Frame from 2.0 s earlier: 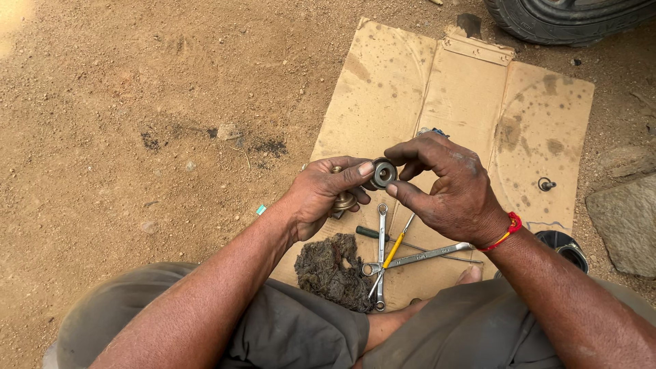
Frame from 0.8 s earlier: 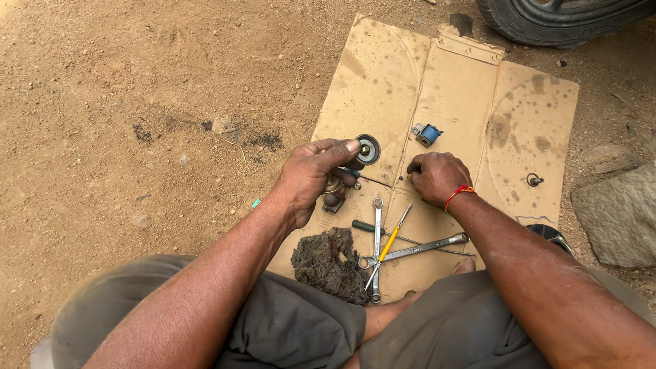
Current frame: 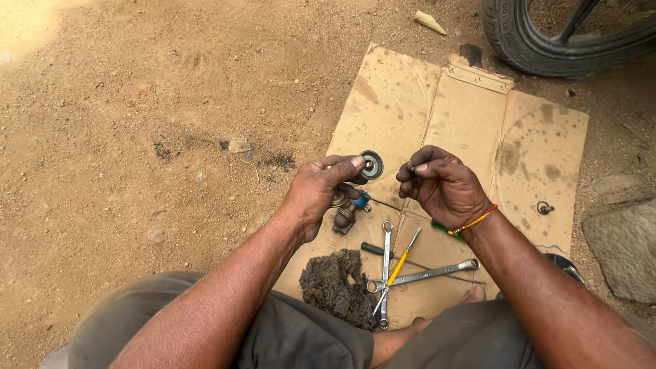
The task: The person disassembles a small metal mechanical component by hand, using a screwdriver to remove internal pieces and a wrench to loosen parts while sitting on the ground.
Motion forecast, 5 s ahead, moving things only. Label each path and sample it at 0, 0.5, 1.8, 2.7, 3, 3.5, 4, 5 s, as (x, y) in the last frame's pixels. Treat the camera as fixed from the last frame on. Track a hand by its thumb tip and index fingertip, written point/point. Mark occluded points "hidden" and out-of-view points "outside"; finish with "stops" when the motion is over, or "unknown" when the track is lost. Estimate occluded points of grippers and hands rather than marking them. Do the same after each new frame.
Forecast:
round metal valve body cup: (368, 166) (368, 166) (294, 91) (331, 140) (351, 168) (376, 175) (382, 180) (379, 191)
brass cap with tube stem: (336, 197) (338, 196) (280, 144) (306, 180) (321, 197) (341, 202) (346, 209) (345, 214)
tiny black seal washer: (411, 167) hidden (314, 182) hidden hidden (439, 162) (396, 181) hidden
left hand: (361, 160)/(365, 165) (360, 162)/(363, 167) (278, 87)/(293, 100) (321, 138)/(325, 149) (347, 164)/(345, 166) (368, 170)/(369, 178) (374, 173)/(377, 184) (378, 179)/(377, 197)
right hand: (422, 168)/(419, 163) (413, 172)/(407, 158) (322, 180)/(319, 176) (485, 147)/(485, 162) (488, 140)/(483, 133) (442, 169)/(438, 159) (398, 189)/(398, 181) (390, 198)/(390, 191)

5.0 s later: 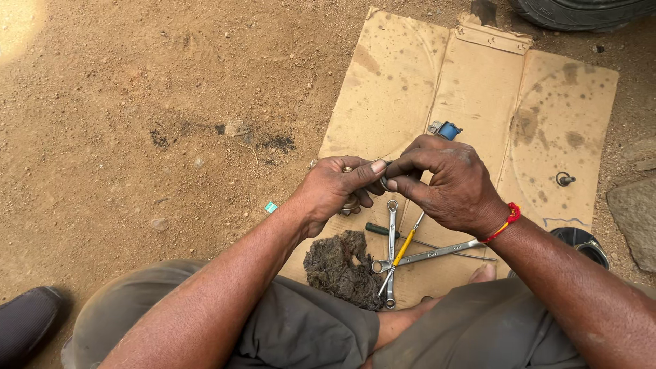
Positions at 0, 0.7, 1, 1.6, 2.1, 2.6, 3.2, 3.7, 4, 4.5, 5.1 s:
round metal valve body cup: (382, 177) (385, 176) (382, 178) (380, 172) (365, 165) (360, 155) (367, 166) (375, 173) (378, 173) stops
brass cap with tube stem: (347, 203) (346, 203) (345, 205) (342, 200) (332, 200) (329, 189) (335, 200) (338, 207) (340, 206) stops
yellow-handled screwdriver: (404, 248) (404, 248) (404, 248) (404, 248) (404, 248) (396, 240) (464, 111) (442, 135) (430, 143) (435, 139) (427, 147)
left hand: (380, 165)/(381, 183) (378, 165)/(378, 184) (376, 167)/(373, 186) (369, 161)/(370, 180) (356, 155)/(359, 173) (346, 148)/(352, 163) (355, 156)/(362, 175) (364, 162)/(367, 183) stops
right hand: (394, 185)/(393, 177) (404, 180)/(395, 177) (402, 184)/(388, 180) (412, 162)/(400, 155) (418, 196)/(405, 193) (413, 235)/(407, 230) (435, 145)/(432, 127) (406, 155)/(409, 142) (399, 159)/(401, 151) (400, 154)/(399, 147) (393, 160)/(395, 153)

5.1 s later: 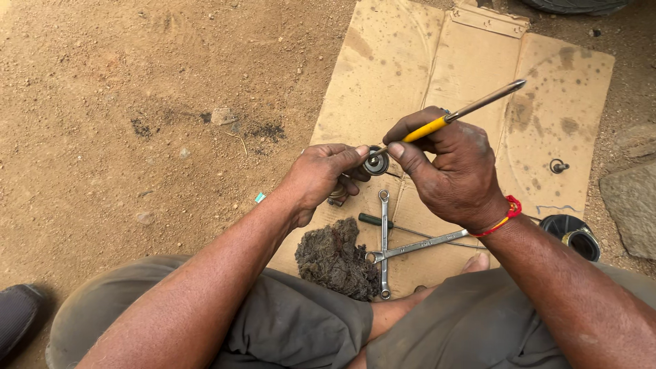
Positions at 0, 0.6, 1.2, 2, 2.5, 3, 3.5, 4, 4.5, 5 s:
round metal valve body cup: (375, 161) (373, 159) (369, 158) (370, 157) (370, 158) (372, 161) (365, 158) (347, 136) (353, 142) (349, 141)
brass cap with tube stem: (336, 192) (335, 189) (334, 187) (335, 188) (334, 188) (336, 189) (330, 188) (325, 178) stops
yellow-handled screwdriver: (425, 130) (417, 131) (438, 130) (421, 147) (438, 130) (414, 146) (411, 139) (435, 172) (406, 186) (406, 186)
left hand: (361, 151)/(365, 167) (361, 151)/(365, 163) (357, 151)/(365, 152) (357, 151)/(365, 158) (360, 153)/(364, 151) (362, 155)/(366, 156) (358, 149)/(363, 153) (331, 128)/(346, 146) (335, 138)/(353, 145) (333, 136)/(345, 138)
right hand: (389, 146)/(390, 139) (388, 150)/(390, 145) (410, 146)/(405, 141) (390, 161)/(387, 153) (403, 145)/(400, 138) (383, 160)/(382, 151) (385, 152)/(381, 143) (451, 192)/(454, 188) (340, 202)/(344, 177) (417, 157)/(422, 156)

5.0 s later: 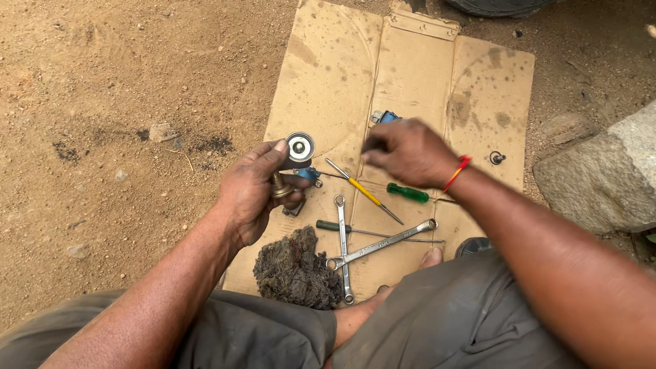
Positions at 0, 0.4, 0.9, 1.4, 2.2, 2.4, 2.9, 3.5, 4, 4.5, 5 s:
round metal valve body cup: (298, 149) (308, 158) (312, 161) (314, 164) (315, 170) (316, 169) (323, 169) (323, 170) (322, 166) (320, 168) (300, 148)
brass cap with tube stem: (281, 188) (279, 193) (282, 194) (283, 194) (283, 196) (283, 196) (293, 197) (292, 199) (291, 196) (295, 195) (287, 179)
thin black O-ring: (495, 157) (495, 157) hidden hidden (466, 151) (482, 157) (335, 128) (250, 163) (282, 160) (283, 164) (276, 145)
small dark metal plunger: (499, 159) (499, 159) hidden hidden (461, 156) stops
left hand: (281, 144)/(295, 146) (290, 147)/(301, 153) (294, 146)/(302, 166) (297, 151)/(306, 167) (301, 158)/(310, 166) (301, 156)/(311, 165) (312, 158)/(321, 165) (309, 158)/(318, 164) (307, 156)/(315, 162) (312, 166)/(316, 162) (289, 143)/(300, 144)
right hand: (367, 158)/(372, 157) (482, 169)/(491, 143) (471, 171)/(479, 164) (471, 174)/(480, 170) (470, 155)/(475, 155) (481, 150)/(481, 149) (372, 142)/(367, 132) (327, 164)/(327, 156) (334, 156)/(332, 144) (328, 165)/(327, 152) (332, 157)/(335, 153)

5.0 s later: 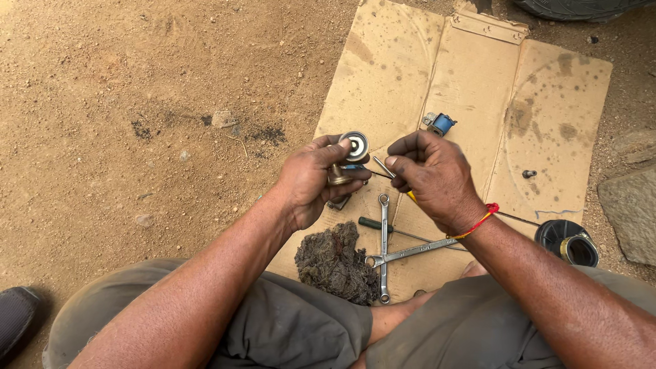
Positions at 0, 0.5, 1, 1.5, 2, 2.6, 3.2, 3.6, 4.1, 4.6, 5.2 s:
round metal valve body cup: (354, 147) (361, 157) (340, 142) (357, 164) (365, 166) (362, 161) stops
brass cap with tube stem: (337, 176) (348, 189) (335, 219) (398, 158) (386, 151) (380, 147) (374, 151) (379, 148) (381, 151) stops
thin black O-ring: (354, 146) (362, 156) (340, 141) (357, 163) (365, 165) hidden hidden hidden hidden hidden hidden
left hand: (344, 142)/(353, 143) (356, 153)/(361, 151) (330, 137)/(334, 138) (351, 155)/(355, 166) (358, 154)/(361, 170) (355, 143)/(361, 170) (348, 138)/(357, 166) (345, 168)/(355, 162) stops
right hand: (386, 159)/(389, 155) (339, 195)/(351, 182) (341, 228)/(333, 214) (394, 146)/(387, 150) (390, 143)/(389, 140) (387, 142)/(388, 127) (377, 149)/(386, 136) (386, 141)/(385, 128) (391, 152)/(394, 140) (388, 152)/(418, 162) (399, 158)/(394, 141)

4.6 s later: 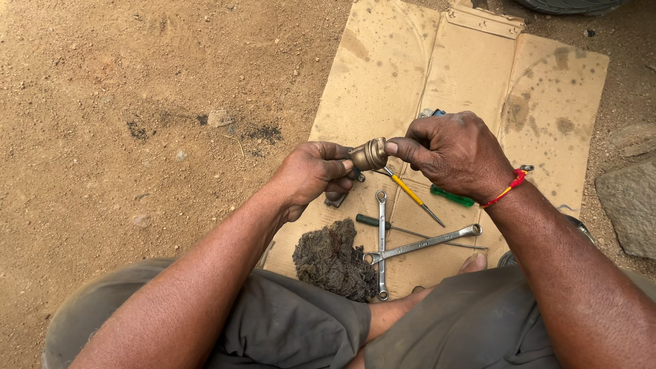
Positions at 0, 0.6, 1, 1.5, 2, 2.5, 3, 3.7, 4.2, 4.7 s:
round metal valve body cup: (362, 157) (360, 156) (359, 156) (359, 157) (355, 156) (356, 156) (359, 179) (345, 164) (343, 151) (340, 146)
brass cap with tube stem: (380, 152) (384, 149) (378, 152) (381, 155) (375, 154) (376, 155) (375, 190) (359, 158) (356, 150) (362, 147)
left hand: (348, 164)/(355, 160) (346, 160)/(353, 156) (345, 161)/(352, 156) (345, 160)/(352, 159) (341, 159)/(347, 154) (342, 154)/(348, 153) (348, 166)/(352, 167) (345, 136)/(354, 165) (342, 127)/(352, 159) (330, 122)/(344, 150)
right hand: (388, 147)/(419, 157) (399, 152)/(394, 136) (394, 153)/(403, 148) (400, 149)/(396, 134) (390, 154)/(391, 135) (393, 153)/(394, 139) (373, 179)/(376, 160) (370, 164)/(372, 150) (368, 148)/(386, 167) (372, 142)/(385, 166)

